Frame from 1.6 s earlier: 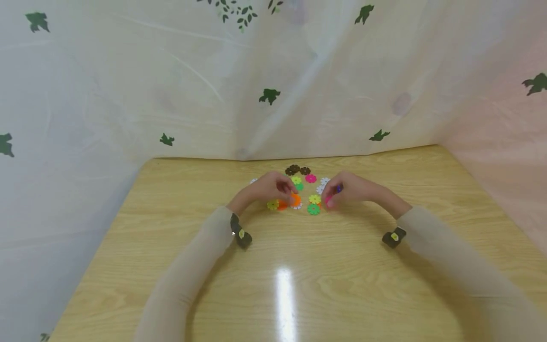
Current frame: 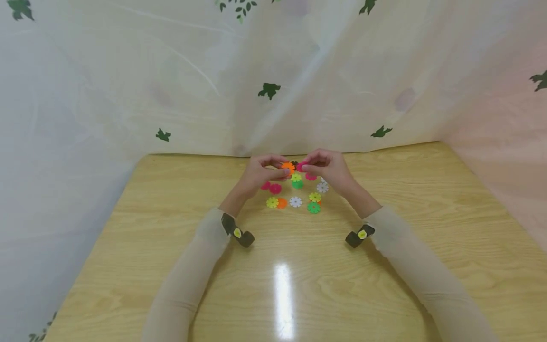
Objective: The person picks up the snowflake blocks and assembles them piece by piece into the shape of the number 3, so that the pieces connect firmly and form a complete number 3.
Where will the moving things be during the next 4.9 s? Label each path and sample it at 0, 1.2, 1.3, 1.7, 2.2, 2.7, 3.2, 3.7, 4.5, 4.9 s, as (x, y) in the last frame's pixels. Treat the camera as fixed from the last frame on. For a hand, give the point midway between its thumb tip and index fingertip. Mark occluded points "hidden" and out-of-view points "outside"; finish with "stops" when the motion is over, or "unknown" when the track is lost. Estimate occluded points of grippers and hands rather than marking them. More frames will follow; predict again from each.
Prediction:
yellow snowflake block: (315, 197) (315, 197) (315, 197) (315, 197) (315, 197) (315, 197) (315, 197) (314, 197) (313, 191) (310, 172)
right hand: (303, 165) (301, 169) (301, 169) (301, 170) (299, 171) (307, 178) (315, 193) (313, 198) (312, 191) (308, 170)

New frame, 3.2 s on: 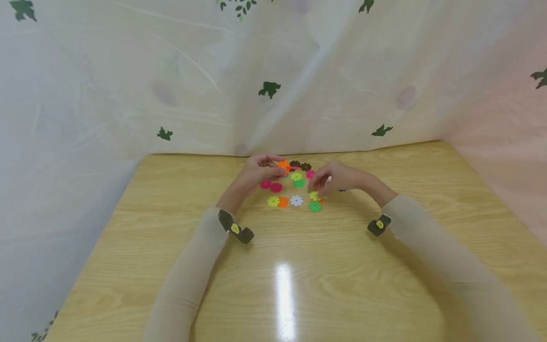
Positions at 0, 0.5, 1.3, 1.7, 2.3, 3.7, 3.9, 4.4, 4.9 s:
yellow snowflake block: (315, 196) (315, 196) (314, 190) (310, 171) (304, 168) (302, 166) stops
right hand: (315, 192) (313, 197) (312, 190) (309, 168) (307, 166) (307, 164) stops

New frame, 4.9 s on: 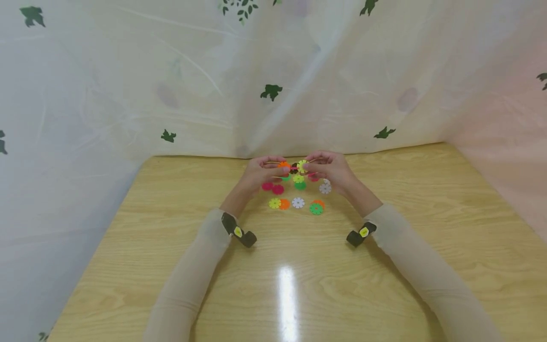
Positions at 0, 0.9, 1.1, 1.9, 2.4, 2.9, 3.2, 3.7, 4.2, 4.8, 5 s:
orange snowflake block: (284, 165) (286, 165) (285, 165) (282, 183) (280, 180) stops
yellow snowflake block: (302, 166) (302, 164) (301, 165) (297, 171) (294, 165) (292, 164) stops
green snowflake block: (316, 209) (316, 209) (316, 209) (316, 209) (316, 209) (316, 209) (315, 208) (313, 191) (306, 166) (306, 158) (305, 158)
right hand: (306, 163) (306, 162) (305, 163) (300, 168) (306, 181) (314, 207) (315, 209) (313, 190) (307, 165) (308, 158) (308, 157)

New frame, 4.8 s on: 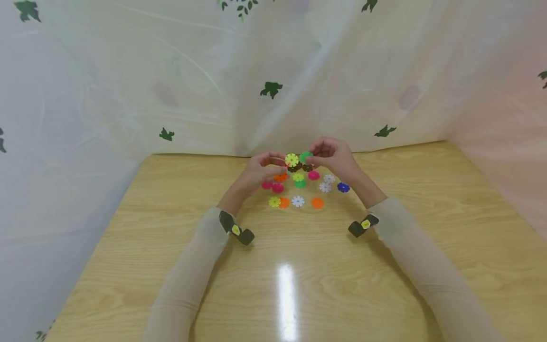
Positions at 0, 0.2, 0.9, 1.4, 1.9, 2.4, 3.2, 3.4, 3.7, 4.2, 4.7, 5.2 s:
yellow snowflake block: (291, 160) (291, 159) (292, 160) (293, 160) (295, 160) (295, 161) (292, 160) (290, 160) (288, 160) (281, 156) stops
green snowflake block: (306, 157) (305, 156) (304, 158) (304, 159) (304, 159) (305, 161) (302, 159) (300, 160) (297, 161) (289, 157) stops
right hand: (308, 156) (308, 156) (308, 158) (308, 158) (309, 159) (309, 160) (305, 160) (303, 161) (300, 162) (311, 177) (317, 202) (318, 205)

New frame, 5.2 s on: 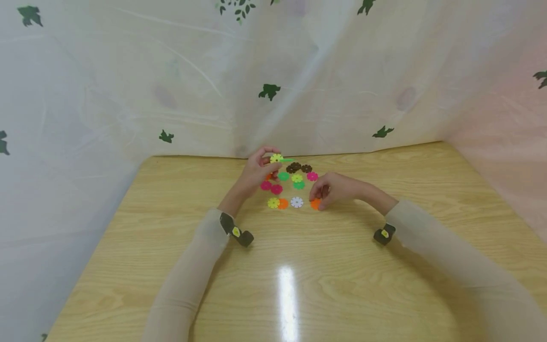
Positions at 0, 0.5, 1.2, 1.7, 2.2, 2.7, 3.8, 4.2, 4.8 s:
orange snowflake block: (315, 204) (313, 200) (301, 165) (300, 161) (298, 163) stops
right hand: (316, 205) (313, 199) (304, 163) (305, 159) (302, 161) stops

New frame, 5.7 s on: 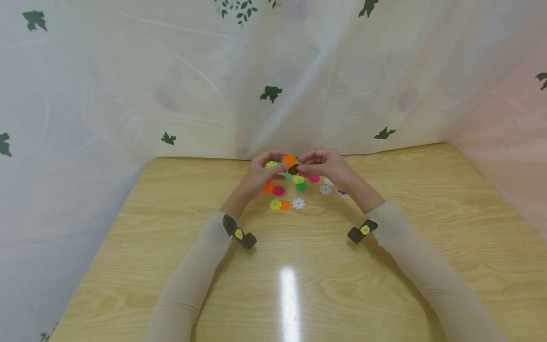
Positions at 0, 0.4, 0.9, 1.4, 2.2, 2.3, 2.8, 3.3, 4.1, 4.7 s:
yellow snowflake block: (271, 165) (271, 166) (272, 166) (272, 166) (270, 165) (270, 165) (269, 166) (270, 166) (274, 175) (277, 181)
white snowflake block: (298, 203) (298, 203) (298, 203) (297, 204) (303, 195) (304, 190) (304, 168) (300, 164) (298, 164) (296, 165)
right hand: (301, 166) (301, 180) (302, 197) (298, 205) (302, 193) (302, 188) (303, 164) (303, 163) (302, 166) (300, 167)

